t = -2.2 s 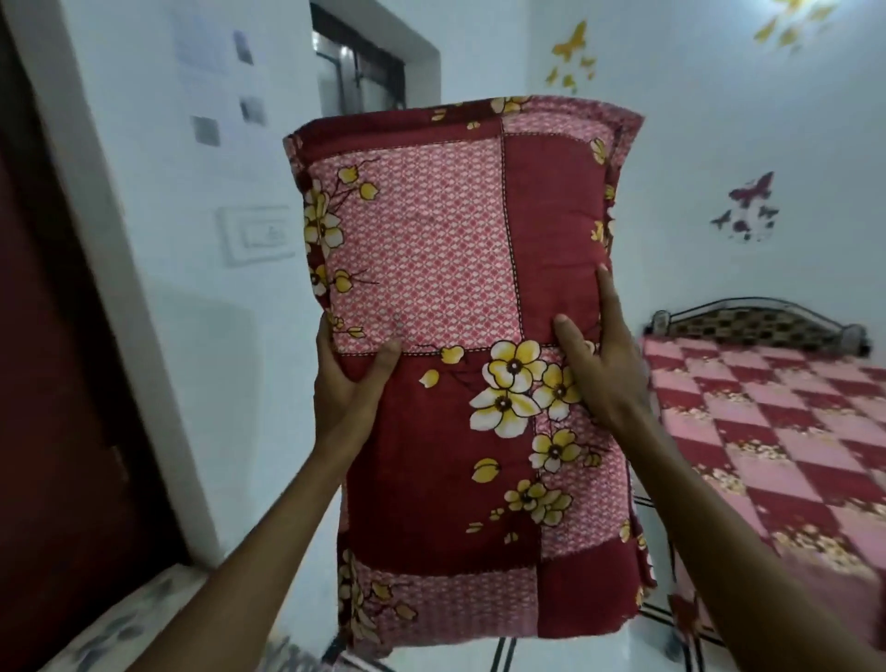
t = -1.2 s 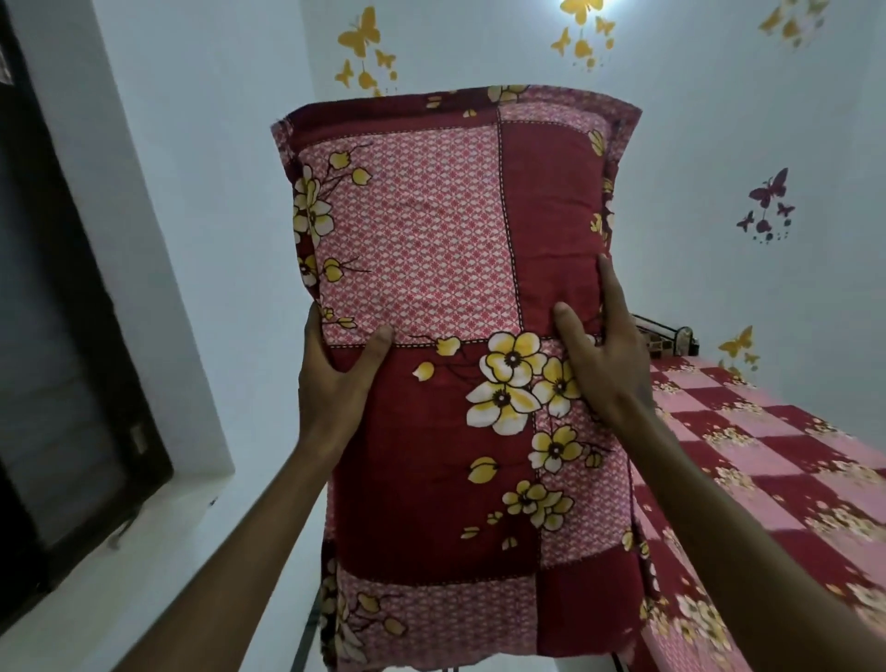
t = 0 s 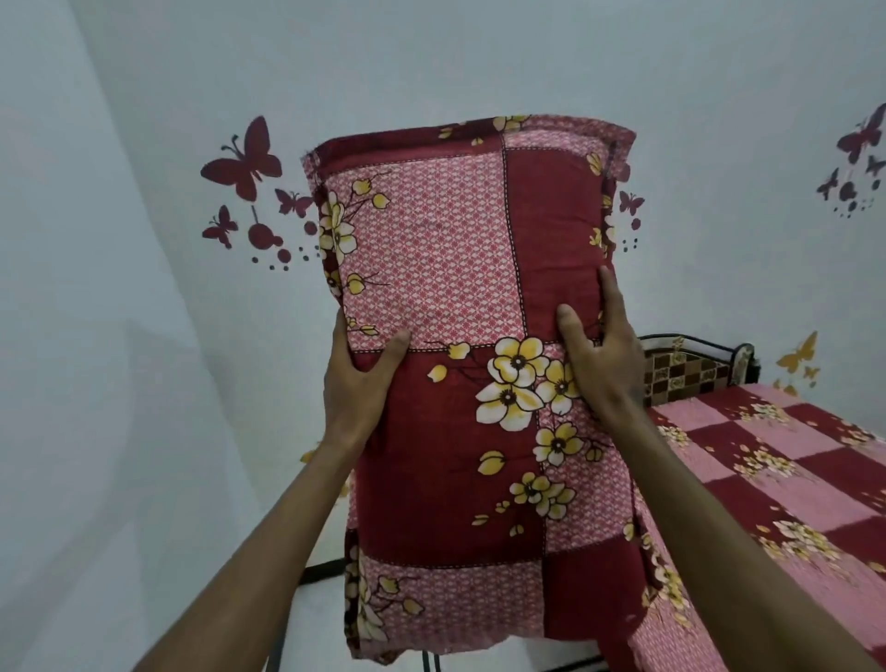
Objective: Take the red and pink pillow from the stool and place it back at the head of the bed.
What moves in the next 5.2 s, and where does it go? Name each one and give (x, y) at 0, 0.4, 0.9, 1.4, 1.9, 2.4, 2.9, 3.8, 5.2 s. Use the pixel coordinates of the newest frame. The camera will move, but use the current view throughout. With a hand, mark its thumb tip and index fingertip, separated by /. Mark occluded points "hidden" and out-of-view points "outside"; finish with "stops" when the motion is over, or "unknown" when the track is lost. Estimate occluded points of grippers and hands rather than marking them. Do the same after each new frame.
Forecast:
red and pink floral pillow: (485, 385) (503, 318) (572, 360) (607, 452) (611, 453) (608, 459) (613, 465) (613, 458) (613, 458)
left hand: (406, 327)/(356, 295) (462, 281)/(438, 266) (556, 321)/(551, 312) (604, 394)/(601, 389) (606, 401)/(607, 398) (642, 402)/(642, 396) (647, 408)/(648, 402) (635, 403)/(637, 396) (586, 426)/(591, 417)
right hand: (567, 306)/(609, 263) (556, 276)/(588, 255) (616, 342)/(647, 342) (637, 427)/(665, 444) (642, 421)/(660, 433) (670, 419)/(690, 423) (673, 425)/(694, 428) (670, 421)/(694, 429) (593, 442)/(611, 444)

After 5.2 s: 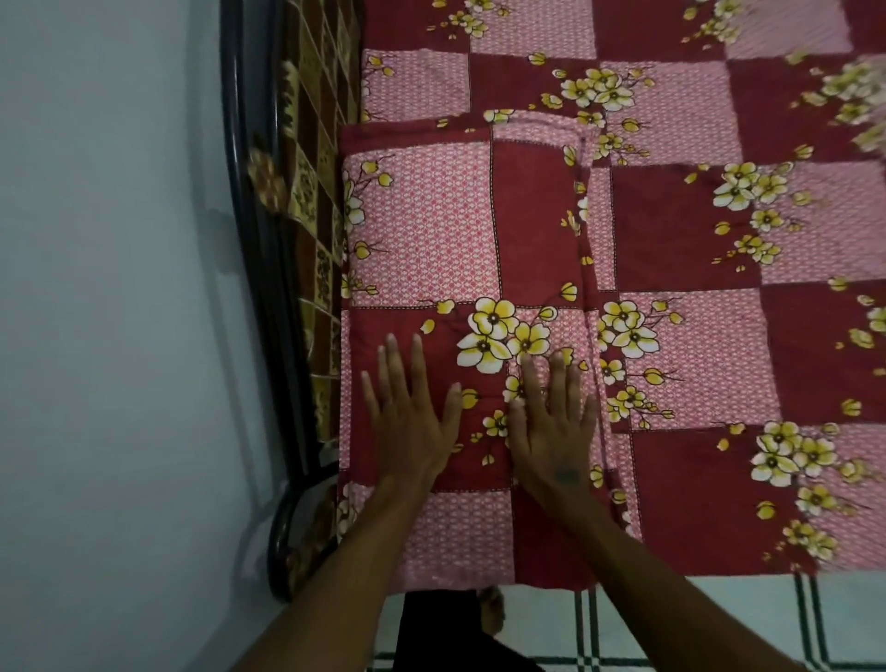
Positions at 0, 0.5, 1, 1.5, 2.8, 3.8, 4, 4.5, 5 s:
left hand: (453, 385)/(409, 343) (482, 520)/(420, 448) outside unknown
right hand: (520, 404)/(534, 359) (516, 499)/(538, 445) outside unknown

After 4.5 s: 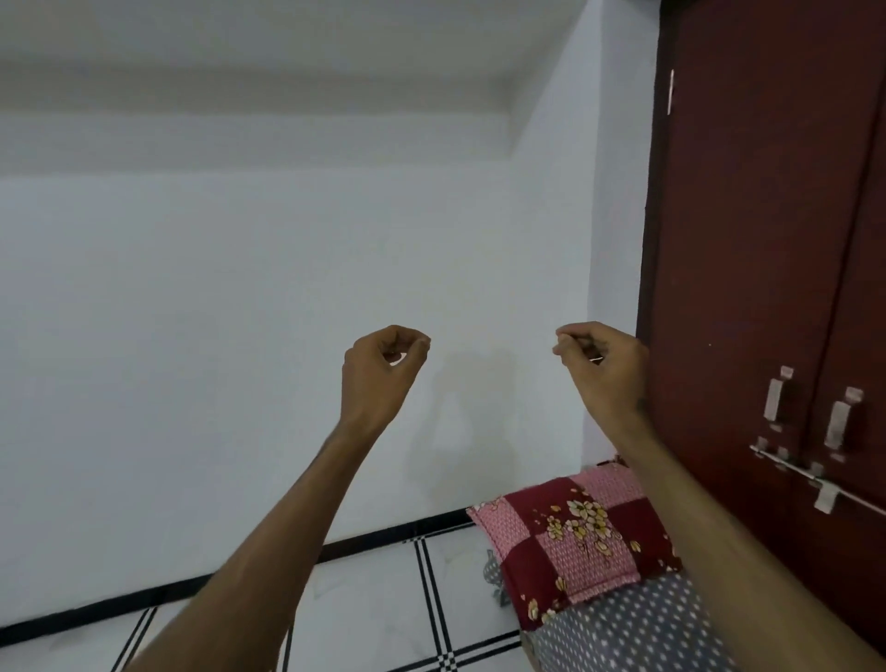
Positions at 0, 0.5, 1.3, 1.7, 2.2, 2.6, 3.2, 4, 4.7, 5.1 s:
red and pink floral pillow: (581, 538) (581, 538) (581, 538) (578, 529) (579, 494) (584, 455) (250, 434) hidden hidden hidden
left hand: (424, 343)/(430, 343) (486, 301)/(489, 303) (577, 439)/(572, 444) (582, 468)/(577, 478) (585, 444)/(596, 449) (597, 398)/(634, 406) (335, 304)/(382, 301) unknown
right hand: (563, 338)/(556, 331) (558, 310)/(553, 307) (620, 475)/(643, 491) (623, 506)/(647, 536) (616, 478)/(651, 504) (586, 418)/(610, 434) (145, 322)/(22, 294) unknown

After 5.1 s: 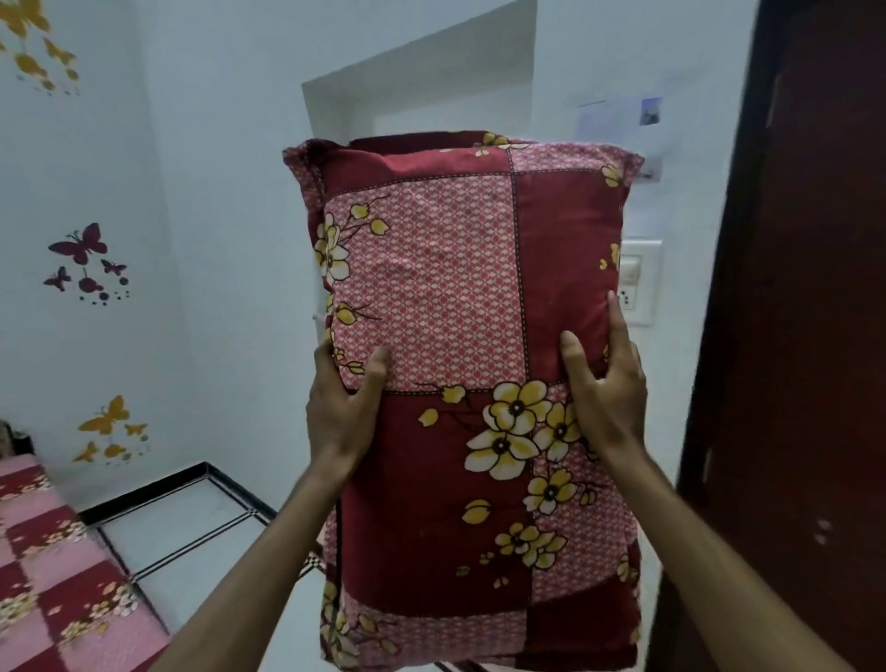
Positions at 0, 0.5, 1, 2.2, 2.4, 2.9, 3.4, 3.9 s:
red and pink floral pillow: (476, 407) (395, 338) (277, 327) (72, 311) (45, 310) outside outside outside
left hand: (382, 347)/(343, 326) (350, 300)/(326, 300) (239, 300)/(214, 301) (29, 296)/(2, 301) outside outside outside outside
right hand: (571, 334)/(617, 291) (439, 285)/(457, 267) (310, 288)/(322, 274) (93, 287)/(100, 278) (64, 286)/(70, 278) outside outside outside

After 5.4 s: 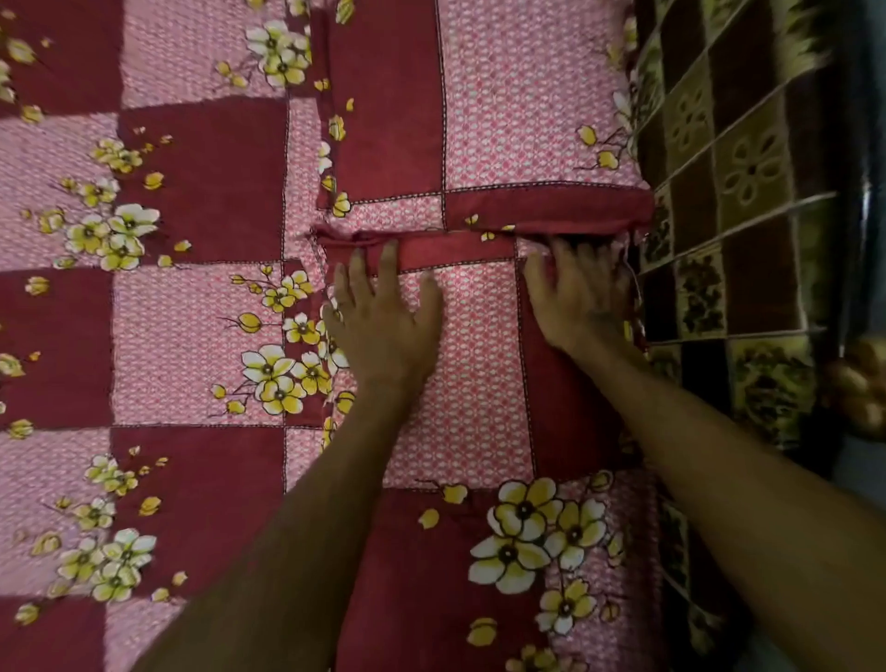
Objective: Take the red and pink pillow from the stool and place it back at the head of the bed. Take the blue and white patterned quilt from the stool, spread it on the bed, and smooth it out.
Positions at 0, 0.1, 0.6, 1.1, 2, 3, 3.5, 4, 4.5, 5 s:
left hand: (424, 278)/(386, 248) (423, 278)/(388, 247) (431, 362)/(382, 312) (440, 446)/(402, 387) (444, 668)/(407, 609) (446, 521)/(403, 445) (448, 476)/(407, 422) (426, 537)/(393, 463) unknown
right hand: (534, 254)/(547, 243) (535, 253)/(547, 241) (545, 359)/(572, 307) (563, 452)/(590, 395) (547, 664)/(590, 615) (542, 507)/(581, 453) (541, 472)/(580, 417) (563, 523)/(601, 457) unknown

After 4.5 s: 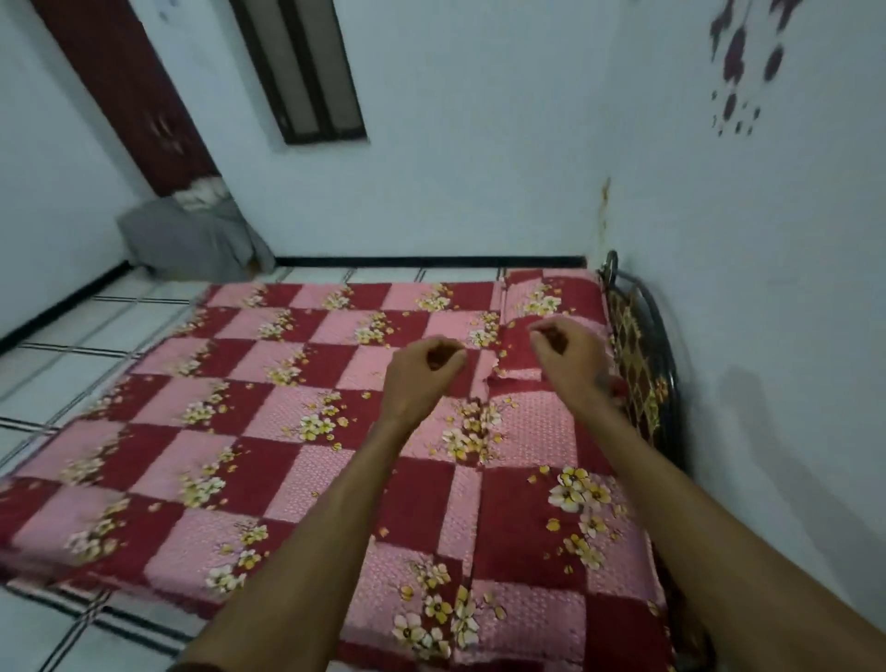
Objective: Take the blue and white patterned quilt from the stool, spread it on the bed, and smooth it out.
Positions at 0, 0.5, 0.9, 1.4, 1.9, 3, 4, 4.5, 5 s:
left hand: (464, 352)/(464, 351) outside outside outside outside outside outside outside (73, 118)/(73, 112)
right hand: (534, 335)/(529, 330) (76, 176)/(65, 170) outside outside outside outside outside outside (92, 115)/(100, 108)

